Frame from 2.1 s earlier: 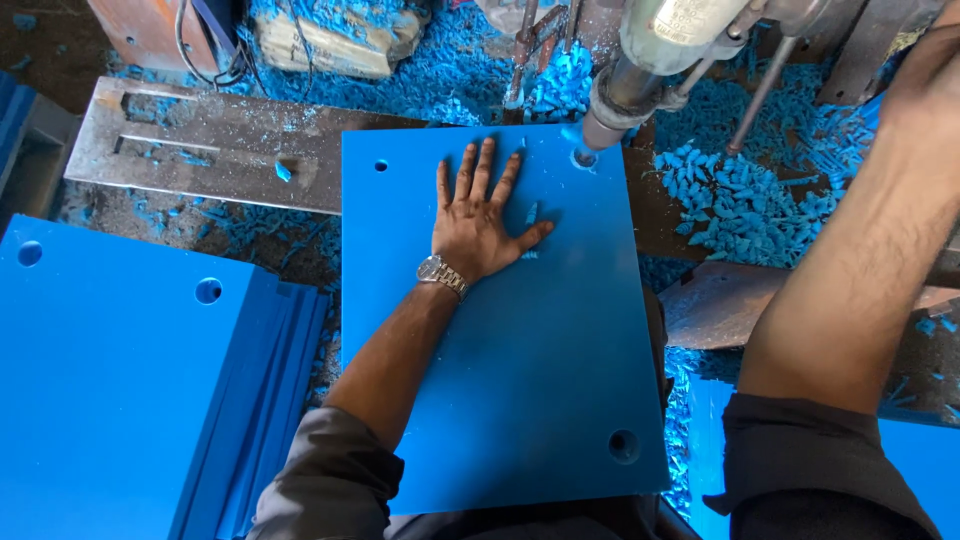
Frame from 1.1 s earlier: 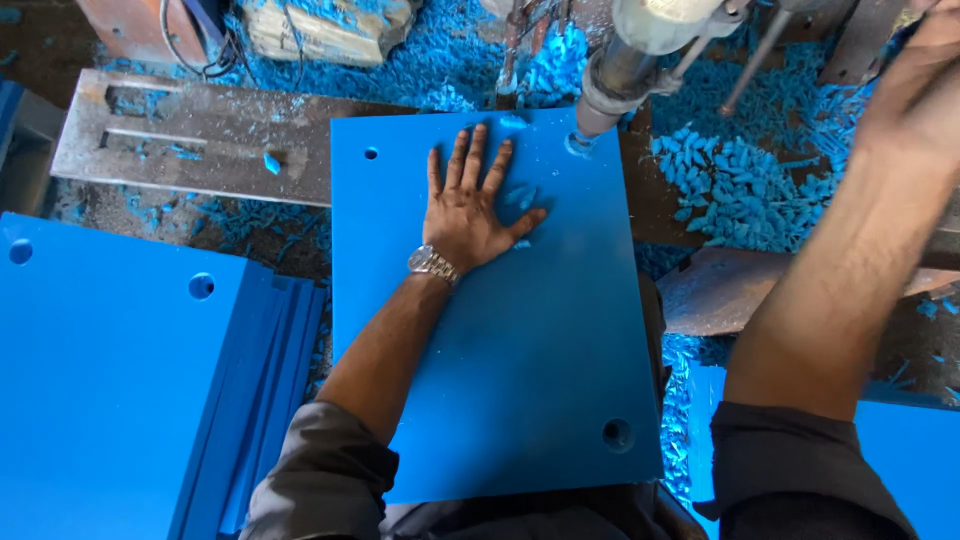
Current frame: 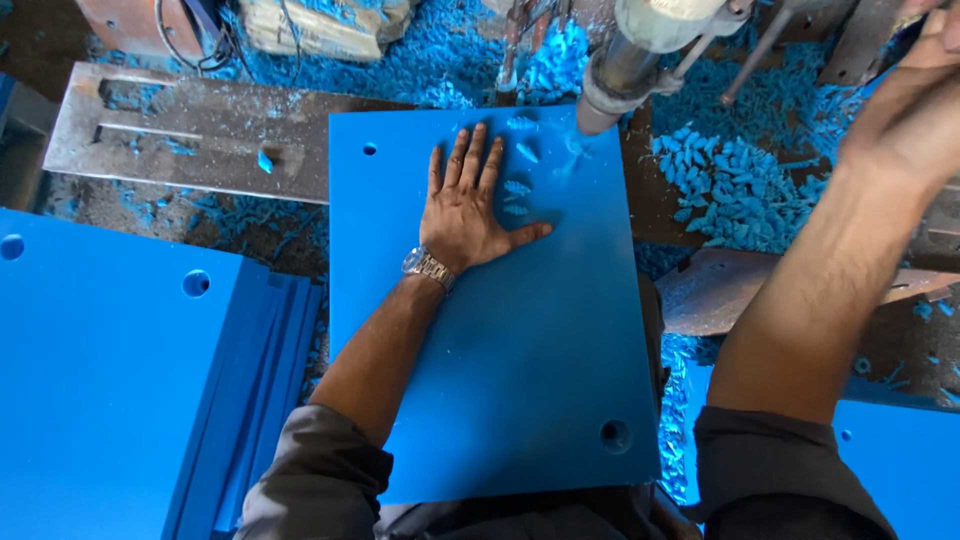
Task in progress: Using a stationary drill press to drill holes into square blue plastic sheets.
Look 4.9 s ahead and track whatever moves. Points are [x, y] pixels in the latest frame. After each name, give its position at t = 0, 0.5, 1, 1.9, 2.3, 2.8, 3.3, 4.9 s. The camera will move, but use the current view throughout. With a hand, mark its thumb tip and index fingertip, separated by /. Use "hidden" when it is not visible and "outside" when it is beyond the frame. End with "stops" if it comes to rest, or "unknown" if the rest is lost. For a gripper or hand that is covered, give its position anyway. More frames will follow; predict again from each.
drill press feed handle: [758, 51] [755, 48] [758, 46] [768, 36] [773, 31] [770, 27] [779, 18] [829, 70]
right hand: outside/[942, 65] outside/[935, 60] outside/[925, 84] outside/[936, 93] outside/[940, 100] outside/[927, 94] outside/[923, 111] outside

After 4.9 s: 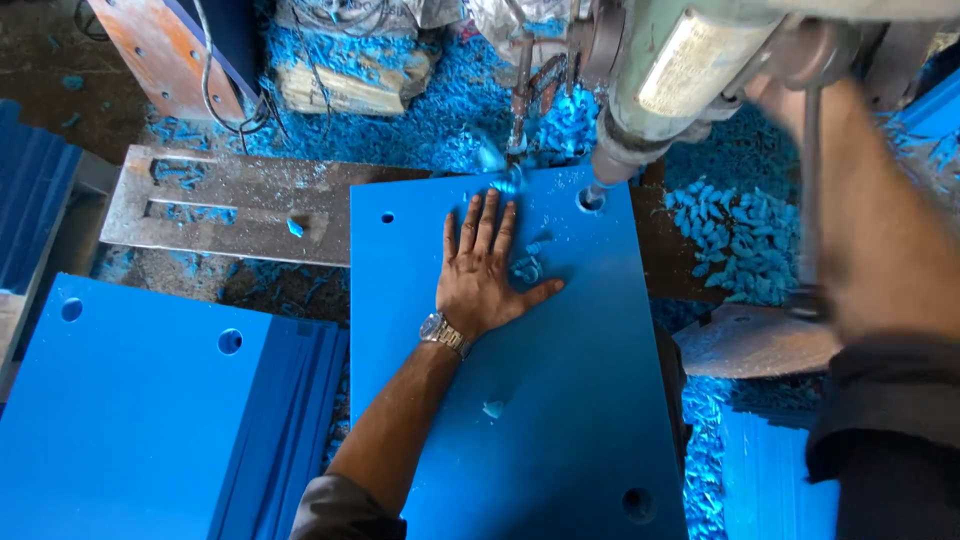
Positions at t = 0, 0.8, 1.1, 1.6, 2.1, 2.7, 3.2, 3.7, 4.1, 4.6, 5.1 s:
blue plastic sheet: [507, 363] [510, 371] [512, 369] [518, 375] [506, 373] [498, 362] [455, 329] [437, 332] [419, 330] [423, 335] [440, 339]
drill press feed handle: [811, 135] [832, 121] [832, 121] [832, 121] [832, 121] [832, 121] [832, 121] [832, 121] [832, 121] [810, 52] [760, 52]
left hand: [559, 289]/[507, 202] [575, 301]/[524, 211] [577, 298]/[528, 208] [581, 305]/[531, 214] [542, 233]/[485, 181] outside outside [389, 434]/[388, 434] [309, 403]/[226, 381] [291, 406]/[214, 387] [301, 385]/[230, 360]
right hand: outside/[748, 15] [611, 229]/[619, 218] [649, 195]/[655, 195] [671, 185]/[669, 196] [733, 299]/[743, 294] [649, 359]/[653, 340] [584, 270]/[599, 227] [587, 348]/[598, 298] [680, 312]/[682, 291] [805, 15]/outside [747, 64]/[741, 89]

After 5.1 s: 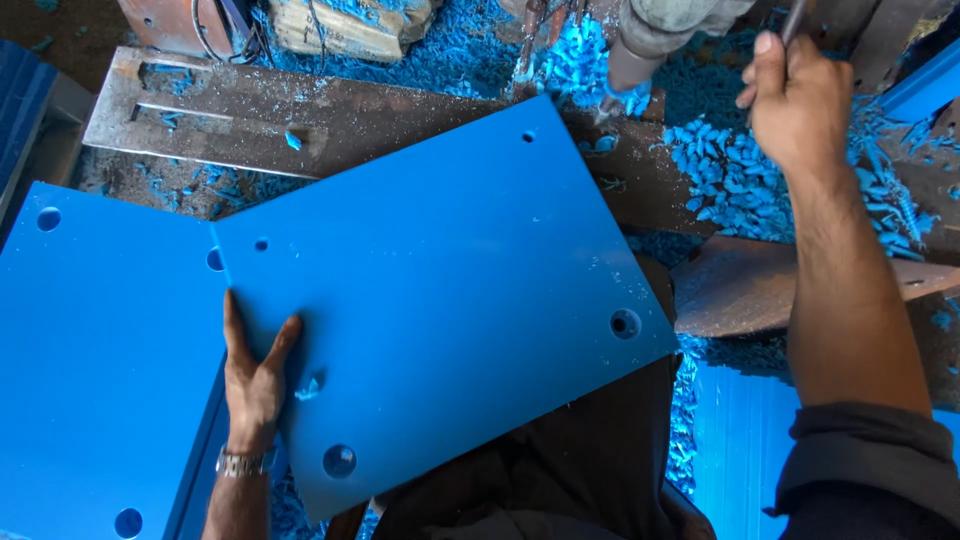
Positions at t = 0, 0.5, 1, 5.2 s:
blue plastic sheet: [439, 297] [468, 271] [471, 262] [477, 276]
drill press feed handle: [794, 21] [795, 33] [799, 48] hidden
left hand: [297, 327]/[225, 296] [335, 267]/[270, 222] [341, 252]/[281, 205] [538, 176]/[493, 104]

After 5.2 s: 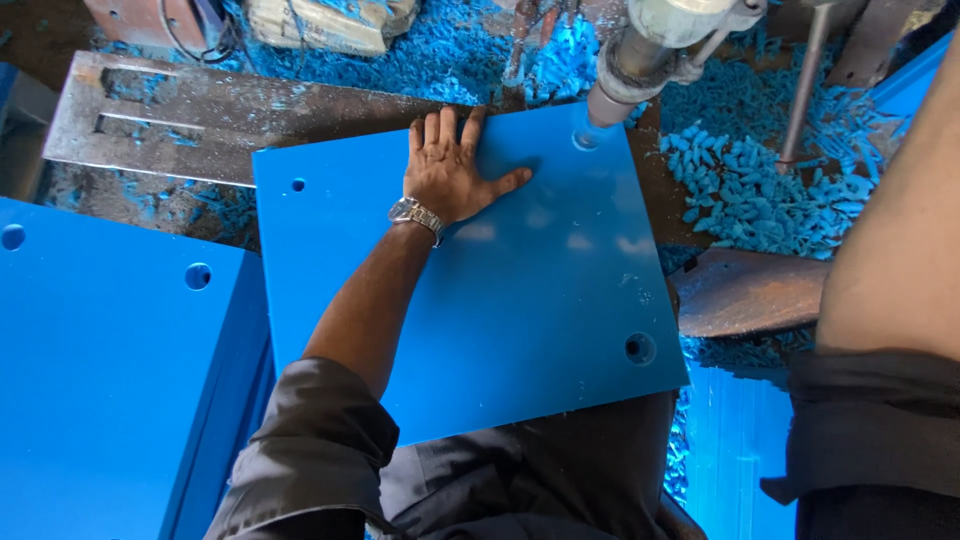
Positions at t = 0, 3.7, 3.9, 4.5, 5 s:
left hand: [525, 176]/[475, 102] [520, 196]/[465, 109] stops

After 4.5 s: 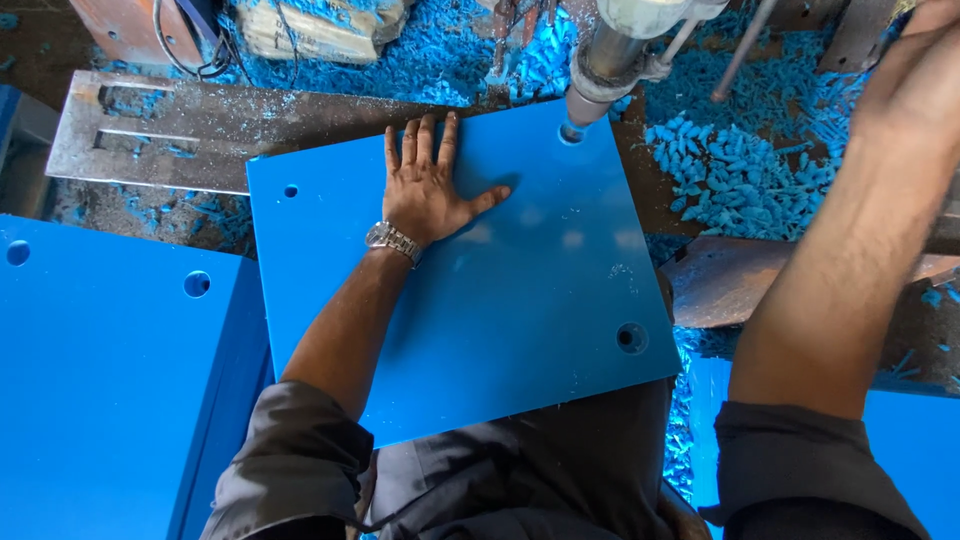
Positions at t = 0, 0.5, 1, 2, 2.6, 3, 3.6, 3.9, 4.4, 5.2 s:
drill press feed handle: [744, 48] [743, 41] [739, 47] [731, 25] [735, 23] [737, 25] [735, 24] [732, 25] [735, 21] [740, 30]
right hand: outside/[940, 40] outside/[931, 30] outside/[915, 61] outside/[907, 61] outside/[903, 67] outside/[892, 63] outside/[888, 86] outside/[892, 93] outside/[891, 77] [947, 33]/[888, 51]

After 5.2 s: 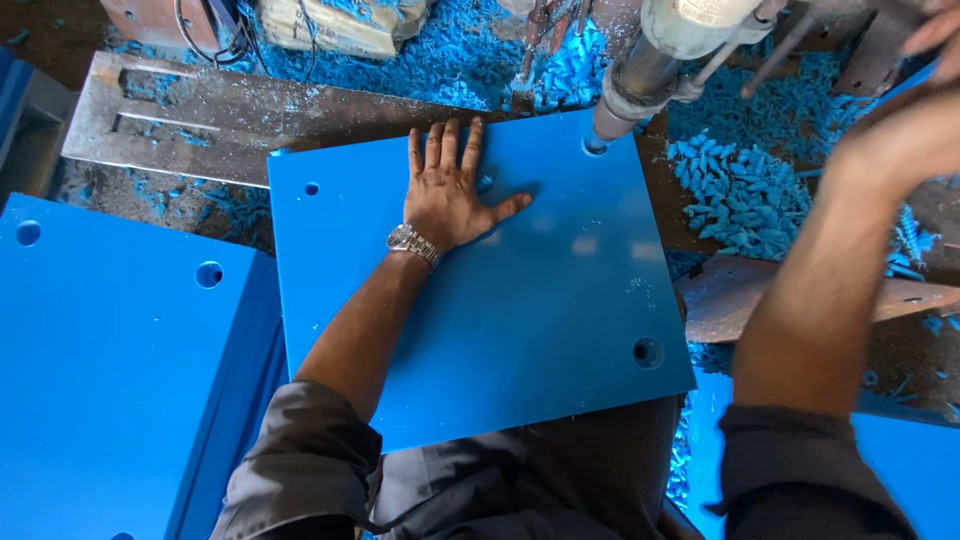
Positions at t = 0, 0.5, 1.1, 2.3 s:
blue plastic sheet: [477, 280] [482, 289] [479, 304] [476, 339]
drill press feed handle: [780, 52] [781, 71] [781, 91] hidden
left hand: [526, 199]/[472, 117] [528, 210]/[476, 127] [530, 224]/[480, 140] [550, 269]/[505, 179]

